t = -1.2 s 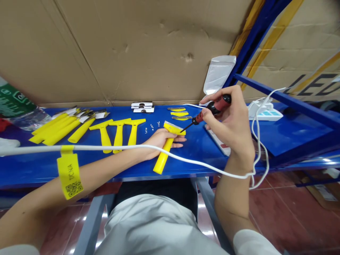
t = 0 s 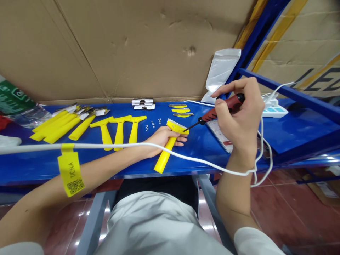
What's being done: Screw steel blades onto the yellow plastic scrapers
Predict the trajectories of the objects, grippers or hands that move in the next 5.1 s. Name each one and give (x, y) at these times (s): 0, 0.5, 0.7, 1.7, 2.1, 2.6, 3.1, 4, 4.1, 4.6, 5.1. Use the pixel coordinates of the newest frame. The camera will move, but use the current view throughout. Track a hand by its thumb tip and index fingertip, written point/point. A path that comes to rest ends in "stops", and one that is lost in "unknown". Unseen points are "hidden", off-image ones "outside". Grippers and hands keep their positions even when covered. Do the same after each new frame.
right hand: (217, 99)/(220, 95) (217, 99)/(225, 94) (219, 99)/(225, 93) (219, 100)/(228, 92) (223, 96)/(230, 90) (220, 95)/(223, 90) (221, 104)/(221, 92) (217, 99)/(221, 93) stops

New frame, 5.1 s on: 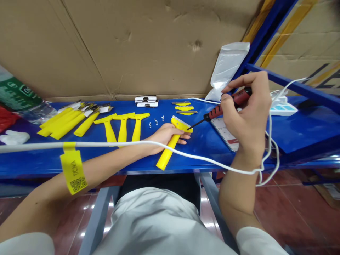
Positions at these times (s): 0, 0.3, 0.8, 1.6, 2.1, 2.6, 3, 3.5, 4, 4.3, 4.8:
steel scraper blade: (183, 120) (183, 120) (182, 120) (182, 120) (186, 121) (188, 123) (188, 123) (187, 124) stops
right hand: (225, 97)/(229, 91) (225, 97)/(230, 90) (222, 96)/(231, 89) (226, 90)/(233, 89) (222, 91)/(229, 90) (224, 92)/(230, 90) (224, 90)/(230, 90) (219, 102)/(226, 95) (216, 100)/(222, 95) (217, 98)/(226, 92) (220, 99)/(228, 89)

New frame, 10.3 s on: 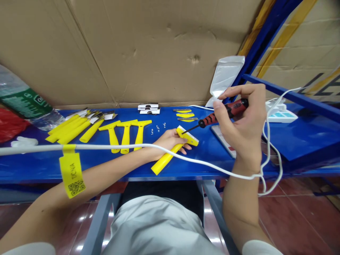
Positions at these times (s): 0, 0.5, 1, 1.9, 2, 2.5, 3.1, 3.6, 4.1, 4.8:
red and black screwdriver: (218, 115) (218, 116) (218, 116) (217, 115) (218, 115) (217, 117) (239, 110) (240, 110) (246, 108) (240, 109)
yellow plastic scraper: (172, 152) (172, 152) (172, 152) (172, 152) (172, 152) (172, 152) (172, 150) (169, 143) (167, 134) (176, 136)
steel scraper blade: (190, 133) (190, 133) (190, 133) (190, 133) (190, 133) (190, 133) (189, 132) (186, 127) (187, 130) (189, 133)
left hand: (193, 141)/(191, 138) (193, 141)/(191, 138) (193, 141)/(192, 138) (194, 140)/(191, 138) (195, 140)/(191, 138) (194, 139)/(186, 135) (189, 136)/(189, 135) (184, 128)/(186, 129) (181, 129)/(184, 126) (182, 140)/(182, 134)
right hand: (217, 105)/(226, 98) (217, 103)/(226, 97) (217, 104)/(226, 98) (212, 104)/(219, 99) (214, 104)/(221, 99) (216, 106)/(223, 98) (244, 93)/(253, 97) (249, 92)/(257, 95) (258, 90)/(264, 94) (249, 91)/(255, 96)

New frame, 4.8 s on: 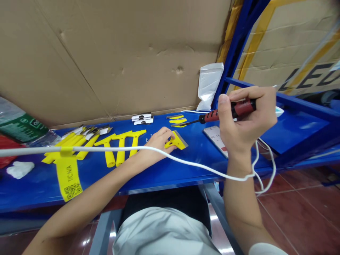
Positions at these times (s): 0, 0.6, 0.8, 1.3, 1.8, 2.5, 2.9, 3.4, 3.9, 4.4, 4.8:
red and black screwdriver: (219, 114) (215, 115) (202, 120) (199, 120) (198, 123) (197, 122) (224, 112) (229, 109) (232, 108) (215, 95) (230, 90)
yellow plastic scraper: (170, 143) (170, 144) (171, 144) (170, 144) (170, 144) (170, 144) (166, 139) (168, 138) (174, 133) (174, 108) (202, 98)
steel scraper blade: (182, 139) (182, 141) (182, 141) (180, 142) (181, 142) (181, 143) hidden hidden hidden (190, 122) (190, 122)
left hand: (176, 147)/(175, 141) (176, 149)/(177, 133) (175, 148)/(176, 128) (173, 148)/(178, 129) (173, 148)/(177, 128) (174, 147)/(178, 128) (173, 137)/(174, 134) (177, 126)/(183, 126) (180, 124)/(186, 122) (173, 90)/(180, 84) (199, 77)/(204, 69)
right hand: (222, 98)/(229, 101) (216, 101)/(224, 103) (193, 114)/(202, 112) (189, 118)/(198, 116) (188, 120)/(197, 117) (188, 120)/(197, 118) (230, 95)/(238, 105) (230, 94)/(240, 101) (237, 93)/(244, 101) (207, 101)/(224, 87) (197, 108)/(207, 107)

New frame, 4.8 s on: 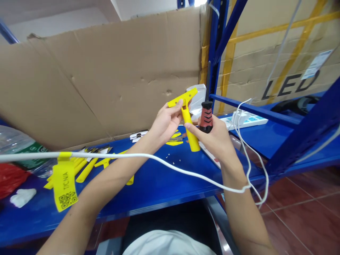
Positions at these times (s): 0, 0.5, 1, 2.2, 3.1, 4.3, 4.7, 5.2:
red and black screwdriver: (207, 110) (214, 107) (211, 108) (208, 109) (211, 108) (208, 110) stops
yellow plastic scraper: (187, 117) (197, 107) (195, 107) (193, 110) (194, 110) (192, 110) stops
steel scraper blade: (178, 138) (178, 138) (179, 138) (185, 141) stops
left hand: (182, 101)/(185, 94) (174, 141)/(173, 138) (174, 140)/(171, 139) (181, 145)/(181, 143) (177, 154)/(178, 155) (161, 151)/(162, 151) (168, 155)/(169, 155) (162, 148)/(164, 151)
right hand: (182, 126)/(193, 124) (192, 117)/(204, 120) (193, 117)/(201, 120) (191, 118)/(201, 122) stops

